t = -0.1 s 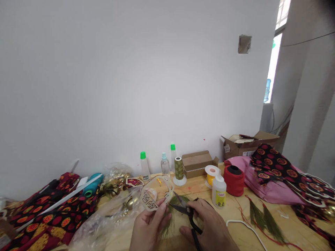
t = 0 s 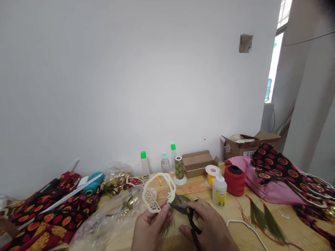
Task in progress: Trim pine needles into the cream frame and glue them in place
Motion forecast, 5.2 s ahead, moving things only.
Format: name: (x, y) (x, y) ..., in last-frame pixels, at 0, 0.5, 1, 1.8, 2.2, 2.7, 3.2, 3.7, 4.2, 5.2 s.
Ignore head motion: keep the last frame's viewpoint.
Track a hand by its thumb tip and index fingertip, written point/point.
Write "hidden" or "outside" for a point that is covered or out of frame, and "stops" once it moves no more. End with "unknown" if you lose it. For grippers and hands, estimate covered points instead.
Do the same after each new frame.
cream openwork frame: (159, 192) (157, 193) (156, 193) (156, 193) (155, 193) (157, 194) (157, 195) (156, 194) (173, 198) (175, 209)
black scissors: (189, 212) (189, 214) (186, 219) (192, 211) (195, 207) (188, 215) (187, 218) (188, 216) (200, 202) (197, 209)
left hand: (168, 206)/(168, 202) (169, 205)/(166, 202) (169, 205)/(166, 202) (170, 205)/(165, 203) (168, 205)/(164, 204) (170, 206)/(165, 205) (170, 206)/(166, 205) (169, 206)/(164, 206) (181, 213)/(174, 214) (190, 225)/(183, 230)
right hand: (187, 229)/(184, 209) (183, 230)/(183, 219) (181, 234)/(183, 229) (186, 224)/(185, 218) (187, 220)/(185, 209) (184, 230)/(185, 228) (183, 234)/(186, 236) (185, 227)/(186, 226) (189, 206)/(187, 199) (186, 221)/(191, 216)

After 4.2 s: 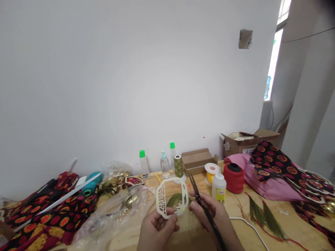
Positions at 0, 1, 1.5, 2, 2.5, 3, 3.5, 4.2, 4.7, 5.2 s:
cream openwork frame: (172, 197) (175, 207) (180, 200) (182, 197) (155, 187) (159, 189) stops
black scissors: (200, 201) (197, 208) (203, 204) (205, 201) (193, 205) (190, 211) (190, 210) (194, 206) (188, 216) (189, 215)
left hand: (180, 212)/(174, 213) (190, 224)/(183, 229) (189, 223)/(190, 234) (186, 217)/(188, 224) (167, 202)/(167, 206) (171, 206)/(169, 209) (169, 204)/(168, 209) (168, 205)/(167, 210) (170, 207)/(169, 210) (167, 205)/(167, 210)
right hand: (189, 204)/(186, 197) (186, 220)/(190, 215) (190, 213)/(193, 207) (190, 209)/(196, 205) (186, 220)/(187, 207) (186, 229)/(185, 209) (185, 230)/(185, 210) (184, 227)/(184, 210) (183, 235)/(183, 219) (183, 233)/(183, 220)

